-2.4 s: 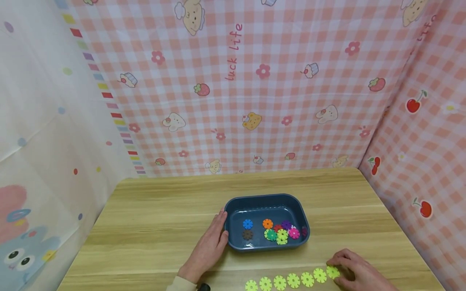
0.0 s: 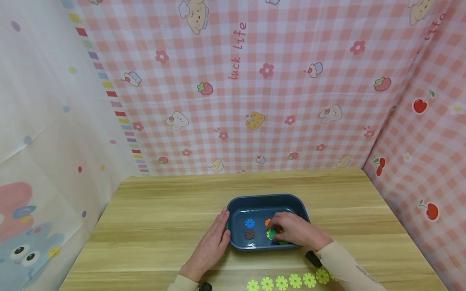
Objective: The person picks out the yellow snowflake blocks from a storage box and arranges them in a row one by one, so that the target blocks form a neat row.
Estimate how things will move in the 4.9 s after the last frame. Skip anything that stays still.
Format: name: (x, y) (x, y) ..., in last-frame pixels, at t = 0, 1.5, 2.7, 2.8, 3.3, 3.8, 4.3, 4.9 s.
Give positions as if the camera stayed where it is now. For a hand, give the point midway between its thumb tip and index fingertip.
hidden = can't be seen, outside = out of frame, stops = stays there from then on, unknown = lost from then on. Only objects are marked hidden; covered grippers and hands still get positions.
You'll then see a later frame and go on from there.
yellow snowflake block: (269, 234) (268, 233) (269, 228) (269, 227) (273, 224) (284, 227) (298, 230) (316, 234)
green snowflake block: (274, 234) (271, 223) hidden hidden (271, 218) stops
right hand: (267, 231) (264, 225) (264, 225) (264, 224) (269, 223) (280, 224) (293, 227) (309, 231)

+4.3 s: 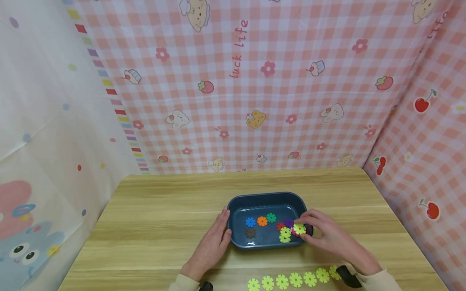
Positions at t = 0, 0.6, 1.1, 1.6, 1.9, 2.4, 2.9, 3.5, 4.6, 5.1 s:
yellow snowflake block: (299, 229) (317, 233) (332, 237) (342, 244) (345, 249) (348, 260) (348, 266) (348, 271) stops
right hand: (293, 226) (309, 230) (324, 233) (334, 240) (338, 245) (340, 256) (340, 262) (339, 262) (311, 232) (295, 228)

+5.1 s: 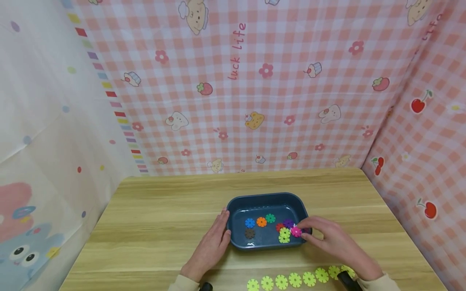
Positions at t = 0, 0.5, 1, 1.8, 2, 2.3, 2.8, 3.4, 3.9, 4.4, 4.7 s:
yellow snowflake block: (285, 233) (285, 233) (281, 232) (268, 229) (268, 229) (268, 230) (268, 223) (286, 221) (306, 228) (322, 237) (330, 242)
right hand: (294, 228) (282, 227) (273, 225) (264, 225) (264, 226) (264, 227) (265, 222) (282, 219) (300, 226) (314, 233) (323, 237)

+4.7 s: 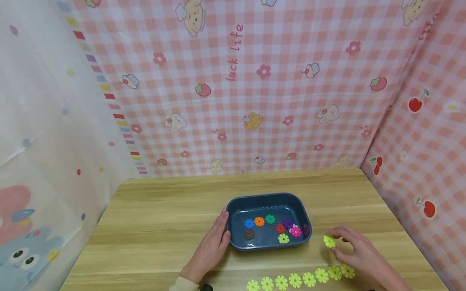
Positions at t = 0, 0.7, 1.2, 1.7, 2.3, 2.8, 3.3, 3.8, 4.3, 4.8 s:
yellow snowflake block: (329, 242) (354, 254) (360, 261) (360, 267) stops
yellow snowflake block: (283, 238) (283, 238) (283, 238) (283, 238) (283, 238) (283, 238) (283, 238) (283, 238) (276, 237) (269, 235)
right hand: (322, 237) (345, 250) (352, 257) (352, 262) (351, 264) (343, 249) (311, 231) (284, 234) (277, 241) (264, 230)

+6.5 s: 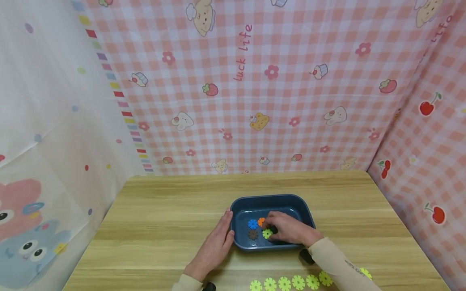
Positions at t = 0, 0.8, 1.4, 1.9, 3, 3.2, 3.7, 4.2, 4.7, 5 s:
yellow snowflake block: (267, 234) (271, 227) (280, 227) (293, 229) (321, 233) (326, 235) (339, 238) (350, 245) (361, 253) (367, 258)
right hand: (262, 231) (266, 224) (275, 225) (287, 226) (315, 229) (320, 231) (331, 235) (342, 240) (355, 249) (359, 254)

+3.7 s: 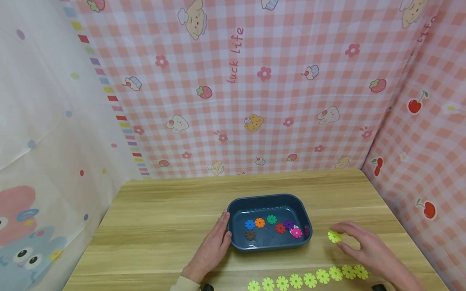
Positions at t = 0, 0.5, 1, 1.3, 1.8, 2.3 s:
yellow snowflake block: (334, 236) (345, 242) (356, 250) (362, 254) (371, 261) hidden
right hand: (327, 233) (338, 237) (350, 246) (354, 251) (362, 257) unknown

